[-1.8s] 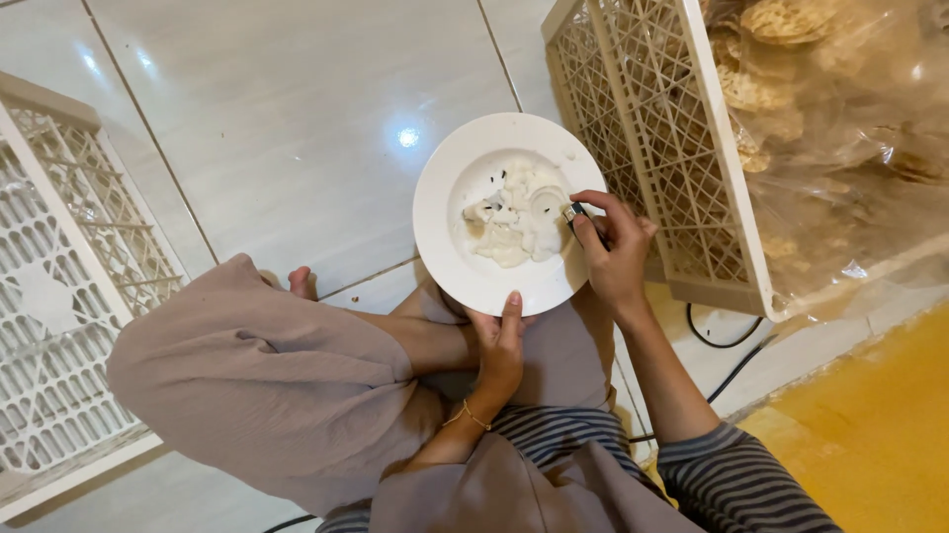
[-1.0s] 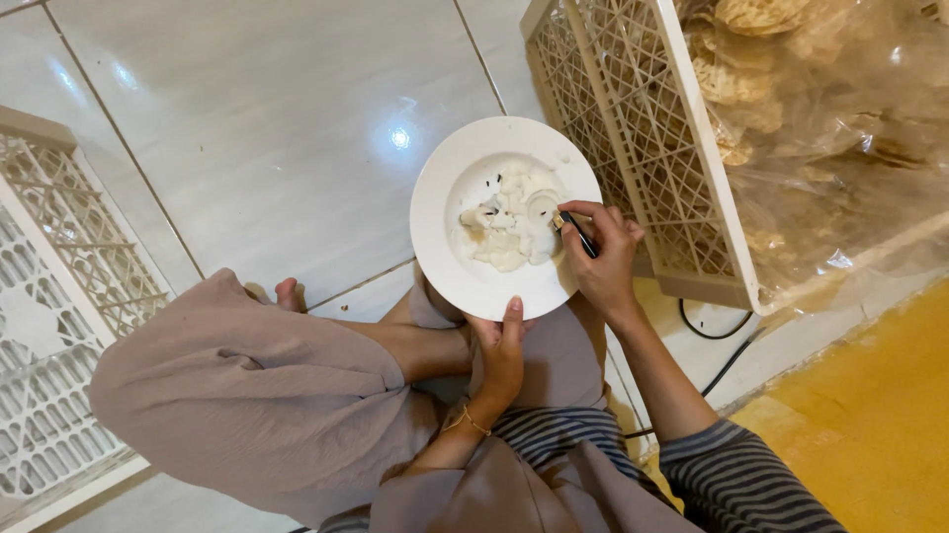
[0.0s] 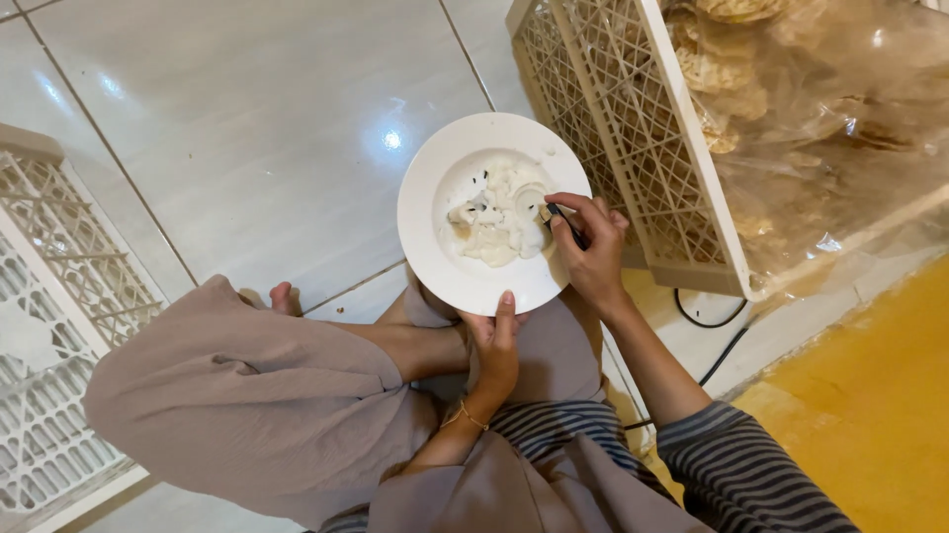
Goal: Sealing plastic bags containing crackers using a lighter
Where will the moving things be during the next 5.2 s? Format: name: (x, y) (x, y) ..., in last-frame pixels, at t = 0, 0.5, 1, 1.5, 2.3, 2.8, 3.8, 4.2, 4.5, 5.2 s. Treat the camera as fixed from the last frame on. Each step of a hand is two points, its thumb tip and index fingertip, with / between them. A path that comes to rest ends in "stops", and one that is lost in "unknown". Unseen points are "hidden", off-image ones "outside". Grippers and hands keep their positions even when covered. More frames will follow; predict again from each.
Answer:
white plate with melted candle: (494, 213) (491, 214) (491, 213) (490, 213) (489, 213) (488, 214) (322, 179) (334, 190) stops
black lighter: (565, 225) (560, 229) (561, 231) (560, 231) (562, 231) (611, 258) (489, 95) (460, 95) (456, 107) (448, 118)
left hand: (507, 297)/(451, 280) (505, 298)/(451, 279) (509, 296)/(453, 278) (508, 295)/(451, 278) (506, 296)/(450, 278) (497, 295)/(443, 276) (337, 228)/(310, 226) (341, 233)/(326, 233) (341, 232)/(325, 233) (344, 232)/(324, 245)
right hand: (553, 220)/(549, 199) (549, 220)/(546, 207) (551, 222)/(549, 209) (548, 221)/(546, 209) (553, 218)/(549, 207) (616, 234)/(607, 222) (464, 102)/(475, 111) (457, 109)/(462, 99) (459, 123)/(467, 104) (445, 129)/(451, 130)

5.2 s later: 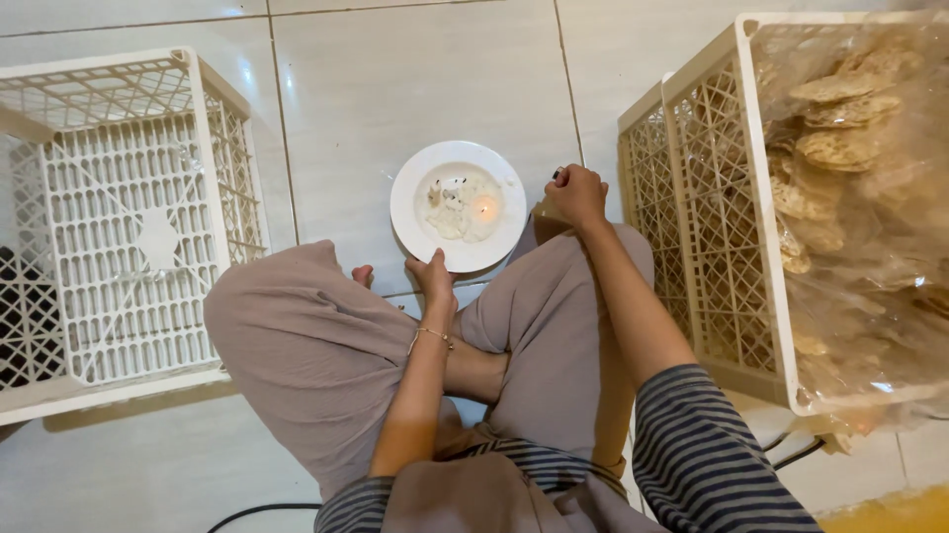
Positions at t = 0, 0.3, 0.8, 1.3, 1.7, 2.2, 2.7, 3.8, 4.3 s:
black lighter: (560, 178) (567, 180) (579, 185) stops
left hand: (437, 245)/(414, 250) (436, 255)/(407, 251) (423, 253)/(388, 241) (428, 252)/(390, 235) (516, 265)/(511, 249) (689, 315)/(692, 303) (674, 310)/(676, 310) (711, 318)/(723, 309) (699, 316)/(708, 322)
right hand: (553, 187)/(558, 189) (576, 163)/(574, 172) (666, 239)/(664, 253) (732, 285)/(715, 293) (719, 297)/(701, 293) (704, 323)/(681, 316) (685, 321)/(675, 312) (724, 330)/(705, 326) (709, 330)/(709, 322)

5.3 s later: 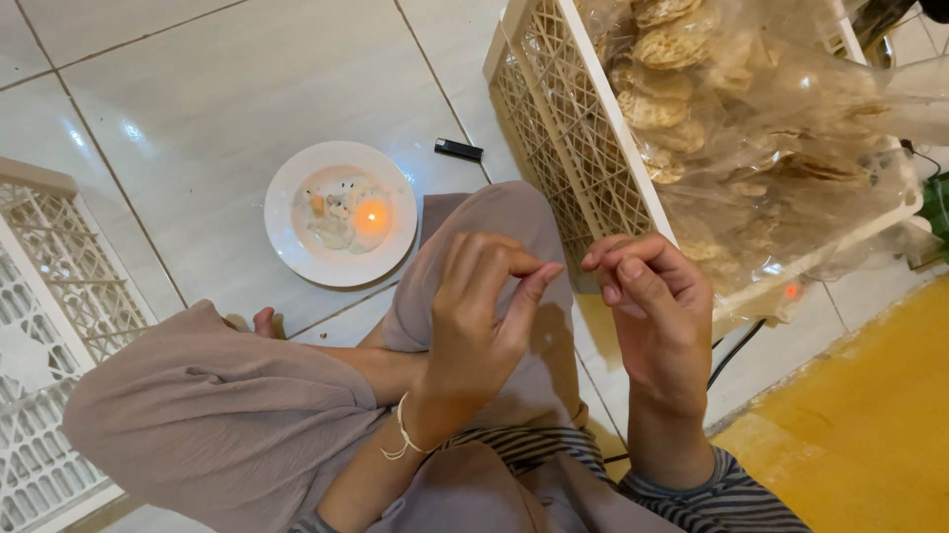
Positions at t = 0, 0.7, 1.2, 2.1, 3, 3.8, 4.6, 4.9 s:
clear plastic bag of crackers: (667, 9) (667, 9) (667, 9) (667, 9) (680, 21) (445, 295) (350, 293) (365, 267)
left hand: (553, 262)/(541, 278) (579, 257)/(573, 256) (516, 238)/(526, 273) (542, 250)/(535, 294) (523, 252)/(517, 285) (491, 315)/(461, 252) (321, 328)/(297, 275) (347, 306)/(316, 257)
right hand: (622, 260)/(610, 265) (591, 264)/(579, 264) (622, 218)/(615, 271) (728, 183)/(720, 190) (770, 2)/(742, 25) (570, 273)/(587, 282) (343, 351)/(332, 256) (363, 313)/(363, 227)

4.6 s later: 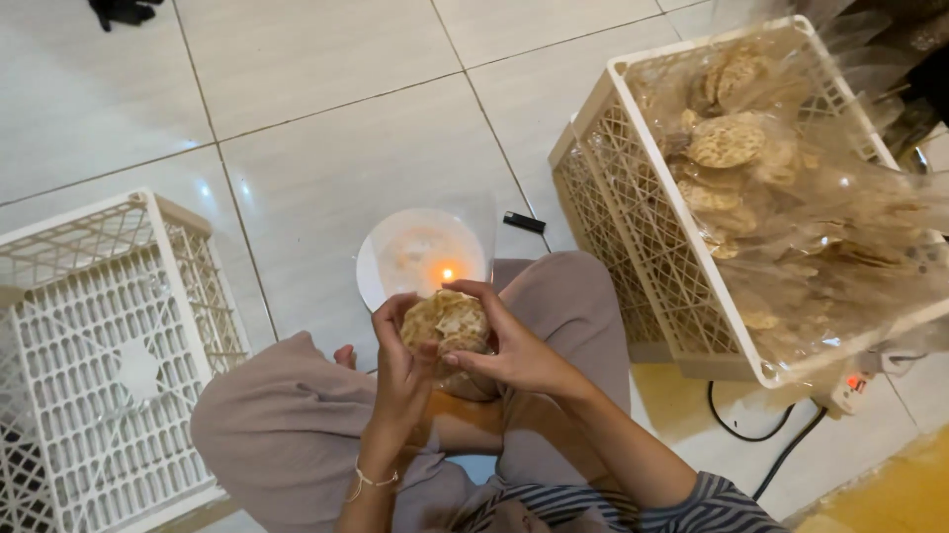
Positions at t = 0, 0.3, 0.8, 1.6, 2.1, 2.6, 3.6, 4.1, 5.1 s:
clear plastic bag of crackers: (445, 323) (455, 304) (447, 310) (449, 321) (447, 322) (438, 332) (426, 337) (427, 338) (442, 349)
left hand: (434, 343)/(409, 300) (451, 328)/(425, 287) (451, 330)/(420, 285) (446, 329)/(421, 301) (448, 331)/(428, 307) (414, 317)/(415, 311) (392, 319)/(404, 325) (394, 319)/(406, 323) (397, 317)/(413, 325)
right hand: (447, 365)/(446, 284) (459, 339)/(465, 267) (454, 360)/(451, 274) (453, 356)/(455, 305) (459, 335)/(455, 305) (441, 339)/(435, 307) (504, 292)/(497, 285) (504, 290)/(500, 287) (514, 288)/(503, 287)

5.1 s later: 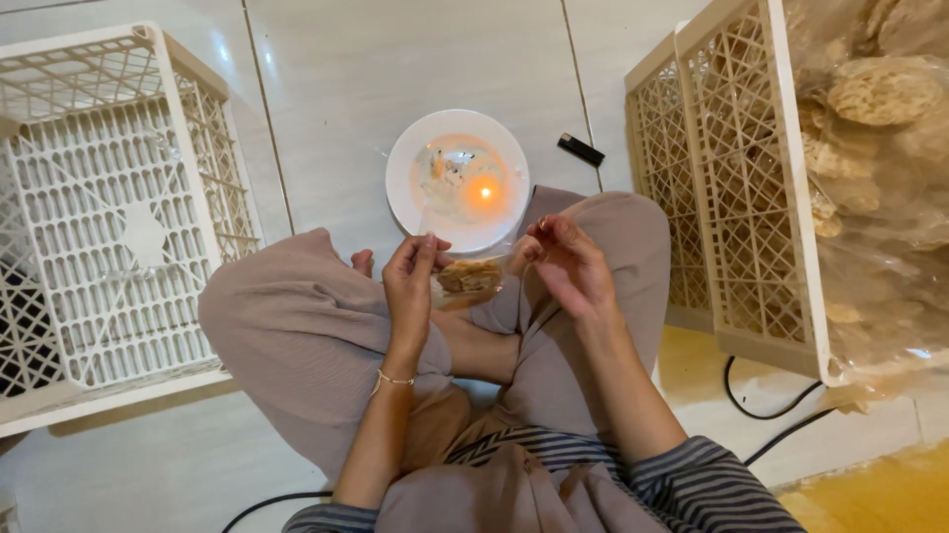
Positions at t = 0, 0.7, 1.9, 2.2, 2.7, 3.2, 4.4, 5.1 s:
left hand: (431, 233)/(446, 244) (426, 237)/(443, 249) (428, 236)/(445, 242) (441, 238)/(458, 244) (444, 235)/(456, 234) (434, 234)/(432, 221) (434, 236)/(441, 227) (449, 244)/(449, 240)
right hand: (563, 224)/(551, 221) (556, 229)/(546, 229) (546, 210)/(537, 214) (531, 218)/(522, 198) (514, 230)/(514, 210) (519, 229)/(519, 203) (517, 233)/(526, 204) (506, 236)/(506, 226)

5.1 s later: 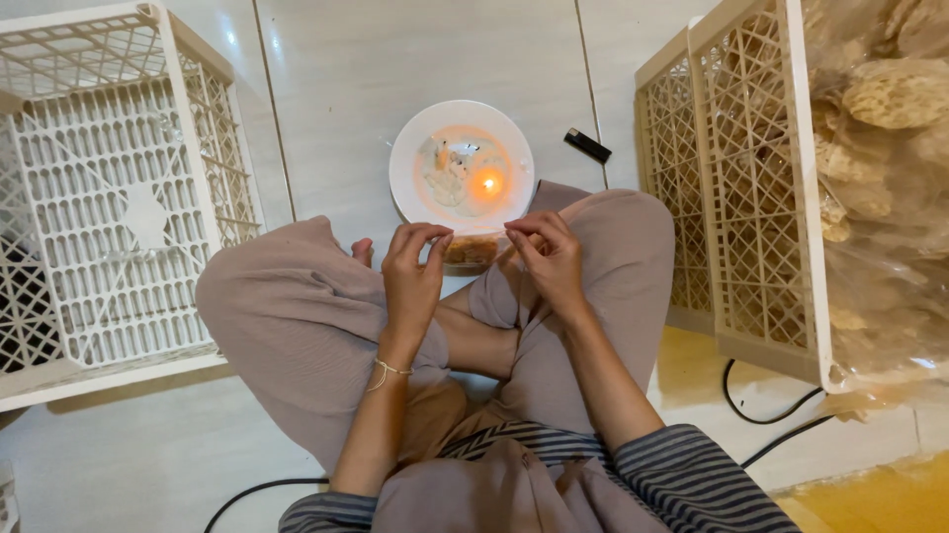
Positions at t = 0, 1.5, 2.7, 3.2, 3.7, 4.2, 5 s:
clear plastic bag of crackers: (473, 252) (487, 252) (510, 263) (554, 300) (539, 280) (505, 257) (494, 246)
left hand: (449, 235)/(449, 231) (483, 228)/(478, 232) (508, 234)/(504, 244) (546, 258)/(549, 275) (531, 245)/(532, 257) (515, 240)/(502, 225) (488, 222)/(487, 224)
right hand: (508, 229)/(507, 219) (512, 223)/(511, 209) (536, 236)/(533, 219) (586, 274)/(583, 258) (565, 266)/(567, 245) (526, 235)/(524, 232) (520, 216)/(517, 206)

